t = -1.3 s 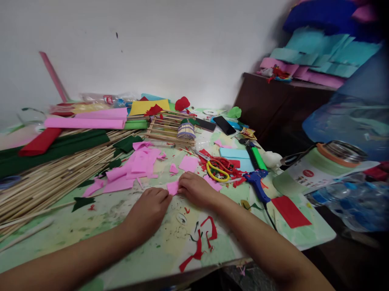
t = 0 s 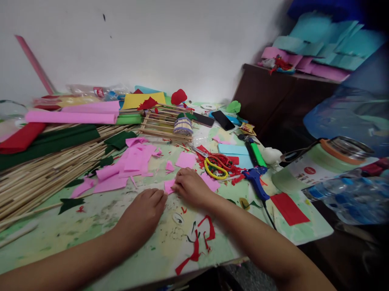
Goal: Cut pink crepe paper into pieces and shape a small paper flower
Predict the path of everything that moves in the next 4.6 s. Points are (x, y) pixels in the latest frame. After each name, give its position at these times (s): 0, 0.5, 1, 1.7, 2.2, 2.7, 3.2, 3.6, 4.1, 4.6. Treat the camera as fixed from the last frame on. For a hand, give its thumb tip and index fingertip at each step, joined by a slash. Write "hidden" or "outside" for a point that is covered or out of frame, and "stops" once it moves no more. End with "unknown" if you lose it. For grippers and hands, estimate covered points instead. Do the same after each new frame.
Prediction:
left hand: (162, 204)/(167, 200) (161, 204)/(167, 201) (159, 204)/(167, 201) (161, 203)/(171, 195) (164, 202)/(169, 197) (164, 202)/(169, 198) (165, 198)/(167, 200) (165, 189)/(163, 185) (163, 191)/(161, 197) (163, 195)/(166, 196)
right hand: (172, 187)/(177, 188) (174, 185)/(177, 186) (172, 184)/(176, 182) (174, 185)/(175, 183) (173, 182)/(177, 181) (174, 179)/(175, 174) (173, 186)/(171, 180) (175, 184)/(176, 185) (167, 191)/(166, 193) (172, 193)/(173, 196)

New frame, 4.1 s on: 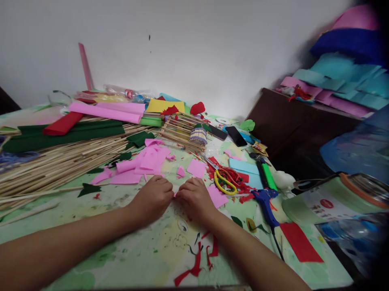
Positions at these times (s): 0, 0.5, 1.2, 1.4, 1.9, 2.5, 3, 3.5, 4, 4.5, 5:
small folded pink crepe paper piece: (175, 194) (179, 197) (179, 197) (178, 197) (179, 196) (181, 196) (184, 194) (185, 195) (179, 184) (178, 186) (166, 168)
scissors with yellow and red handles: (224, 176) (224, 176) (224, 176) (224, 176) (224, 176) (224, 176) (224, 176) (224, 176) (224, 176) (224, 176) (217, 170)
left hand: (173, 195)/(170, 201) (173, 199)/(174, 201) (174, 201)/(174, 205) (173, 201)/(173, 206) (174, 202)/(174, 206) (174, 205)/(181, 201) (174, 205)/(181, 201) (178, 197)/(181, 199) (177, 187)/(173, 196) (175, 187)/(176, 189) (167, 172)/(164, 179)
right hand: (177, 196)/(176, 198) (180, 199)/(181, 202) (181, 198)/(185, 202) (182, 196)/(186, 202) (184, 194)/(186, 199) (184, 195)/(185, 197) (185, 191)/(191, 190) (183, 201)/(182, 195) (180, 183)/(179, 184) (181, 181)/(179, 182) (223, 176)/(224, 171)

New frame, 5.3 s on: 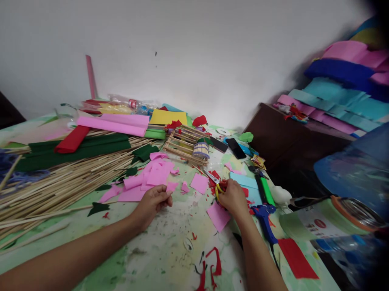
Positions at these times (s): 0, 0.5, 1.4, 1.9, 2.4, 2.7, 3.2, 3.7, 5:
small folded pink crepe paper piece: (171, 187) (169, 185) (169, 184) (171, 186) (168, 183) (163, 180) (168, 186) stops
scissors with yellow and red handles: (218, 186) (230, 193) (222, 189) (218, 187) (218, 188) (187, 204) (182, 212) (183, 207) (182, 211)
left hand: (173, 192)/(168, 197) (170, 189)/(165, 194) (170, 189)/(168, 190) (172, 191)/(169, 192) (170, 188)/(167, 188) (167, 186)/(164, 185) (170, 191)/(168, 190) stops
right hand: (222, 191)/(225, 185) (235, 196)/(237, 188) (213, 196)/(221, 177) (220, 187)/(229, 175) (210, 191)/(220, 175) (182, 211)/(188, 186) (178, 219)/(182, 192) (177, 214)/(183, 191) (178, 217)/(183, 195)

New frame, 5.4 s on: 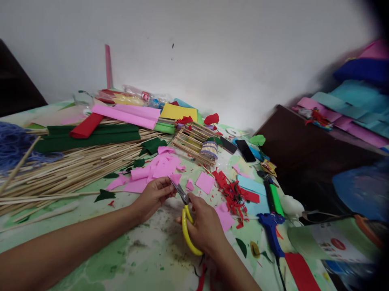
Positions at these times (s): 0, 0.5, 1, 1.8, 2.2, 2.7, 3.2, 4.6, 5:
scissors with yellow and red handles: (187, 209) (190, 213) (191, 214) (193, 210) (191, 212) (190, 213) (191, 213) (195, 207) (205, 198)
left hand: (176, 187)/(176, 185) (176, 189)/(174, 188) (176, 189)/(175, 187) (176, 183)/(174, 183) (178, 188)/(176, 185) (179, 190)/(178, 187) (178, 191)/(178, 189) (174, 186)/(172, 184) (176, 185)/(175, 176)
right hand: (182, 215)/(186, 196) (182, 218)/(187, 212) (182, 220)/(190, 217) (189, 216)/(191, 205) (187, 220)/(191, 198) (185, 220)/(189, 199) (186, 221)/(188, 203) (191, 212)/(195, 199) (198, 204)/(203, 195)

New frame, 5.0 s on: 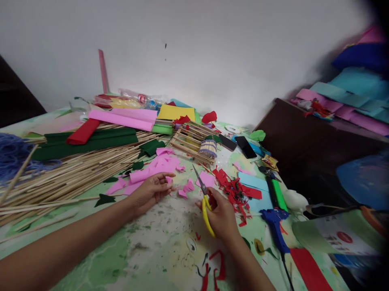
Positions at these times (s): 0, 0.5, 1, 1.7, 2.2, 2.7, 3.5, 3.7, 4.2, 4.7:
small folded pink crepe paper piece: (170, 180) (181, 206) (182, 212) (175, 198) (172, 189) (172, 190) (174, 191) (175, 191) (180, 195) (175, 195)
scissors with yellow and red handles: (205, 197) (201, 206) (202, 210) (199, 206) (194, 212) (194, 212) (193, 213) (211, 197) (235, 192) (239, 197)
left hand: (174, 186)/(173, 177) (186, 211)/(184, 207) (188, 215)/(184, 214) (180, 197)/(180, 195) (176, 194)/(176, 190) (177, 194)/(178, 192) (178, 193)/(177, 192) (175, 190)/(178, 188) (178, 192)/(182, 189) (176, 191)/(176, 191)
right hand: (198, 203)/(203, 194) (186, 212)/(194, 197) (188, 214)/(196, 198) (192, 213)/(198, 195) (186, 218)/(192, 199) (187, 217)/(192, 199) (187, 216)/(193, 206) (208, 198)/(214, 188) (237, 193)/(241, 186) (179, 197)/(174, 197)

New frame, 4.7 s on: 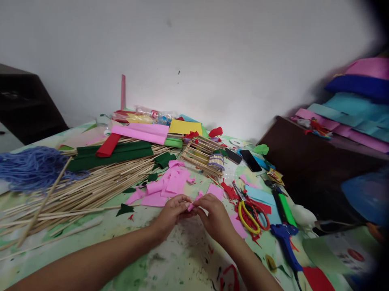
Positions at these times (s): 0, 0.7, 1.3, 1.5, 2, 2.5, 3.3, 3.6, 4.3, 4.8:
small folded pink crepe paper piece: (190, 207) (167, 158) (158, 160) (162, 165) (154, 169) (154, 171) (161, 171) (163, 170) (168, 174) (165, 172)
pink crepe paper offcut: (194, 205) (194, 205) (194, 205) (195, 204) (234, 199) stops
pink crepe paper offcut: (199, 196) (199, 196) (199, 196) (210, 196) (237, 195) stops
folded pink crepe paper strip: (156, 187) (156, 187) (156, 187) (156, 187) (156, 187) (153, 187) (173, 199) stops
flat pink crepe paper pieces: (176, 182) (176, 182) (176, 182) (176, 182) (176, 182) (175, 176) (177, 185) (186, 195) stops
left hand: (192, 203)/(191, 202) (172, 159)/(169, 157) (163, 161)/(160, 161) (166, 166)/(164, 167) (156, 170)/(156, 170) (153, 174)/(153, 175) (164, 173)/(164, 174) (167, 171)/(165, 170) (172, 174)/(170, 172) (169, 176)/(168, 169)
right hand: (195, 208)/(190, 208) (210, 199)/(209, 192) (192, 212)/(197, 191) (197, 204)/(194, 198) (240, 193)/(237, 191) (163, 192)/(155, 184) (177, 178)/(173, 176) (174, 177)/(170, 178) (170, 177)/(169, 175) (180, 174)/(178, 173)

